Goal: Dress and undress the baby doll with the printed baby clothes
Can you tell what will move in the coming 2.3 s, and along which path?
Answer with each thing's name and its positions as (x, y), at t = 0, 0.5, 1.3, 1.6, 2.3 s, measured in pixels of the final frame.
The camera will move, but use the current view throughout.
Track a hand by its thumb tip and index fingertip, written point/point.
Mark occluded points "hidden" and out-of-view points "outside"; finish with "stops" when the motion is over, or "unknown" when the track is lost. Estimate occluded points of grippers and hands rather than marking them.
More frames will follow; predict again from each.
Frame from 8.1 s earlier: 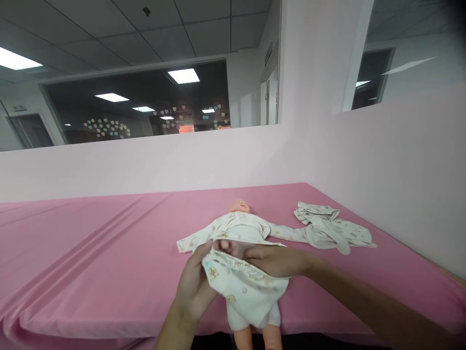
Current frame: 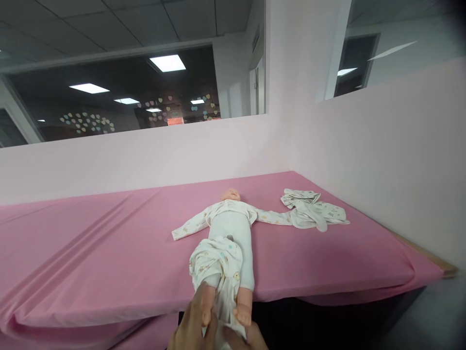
printed baby pants: hidden (232, 276) (232, 289) (233, 291) (226, 271)

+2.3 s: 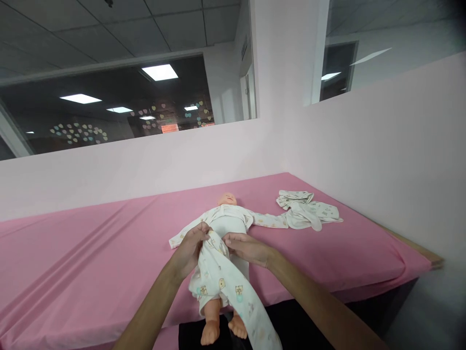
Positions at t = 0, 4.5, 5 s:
printed baby pants: (224, 278) hidden (246, 271)

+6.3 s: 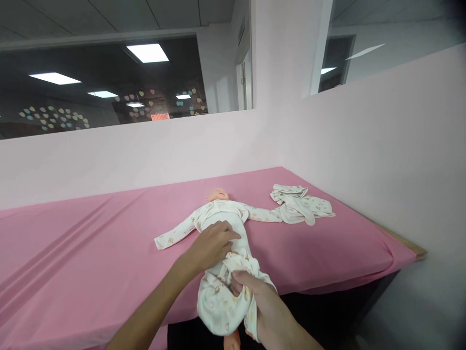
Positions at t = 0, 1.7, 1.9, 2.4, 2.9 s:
printed baby pants: (230, 294) (251, 316) (265, 310) (275, 302) (274, 302)
baby doll in printed shirt: (224, 222) (229, 232) stops
left hand: (230, 245)/(241, 245) (280, 285)/(289, 270) (263, 275)/(273, 268) (267, 274)/(262, 275) (270, 273)/(282, 267)
right hand: (234, 268)/(238, 289) (270, 283)/(266, 295) (285, 278)/(274, 273) (284, 272)/(279, 269) (285, 265)/(274, 260)

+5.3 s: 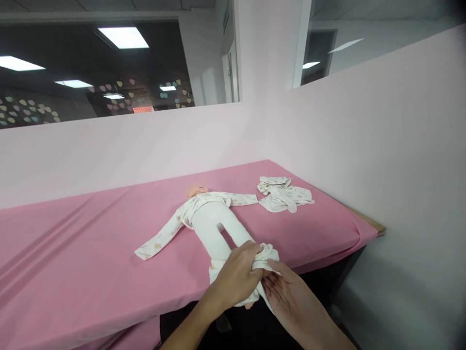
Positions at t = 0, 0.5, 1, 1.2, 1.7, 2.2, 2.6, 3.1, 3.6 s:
printed baby pants: (253, 272) (253, 266) (247, 260) (246, 262) (243, 264) (238, 269) (235, 259) (232, 254) (232, 256)
left hand: (253, 269)/(263, 268) (256, 263)/(263, 251) (248, 252)/(251, 246) (249, 258)/(251, 248) (240, 263)/(239, 251) (216, 249)/(214, 257) (207, 237)/(204, 245) (195, 229)/(192, 241) (178, 224)/(180, 224)

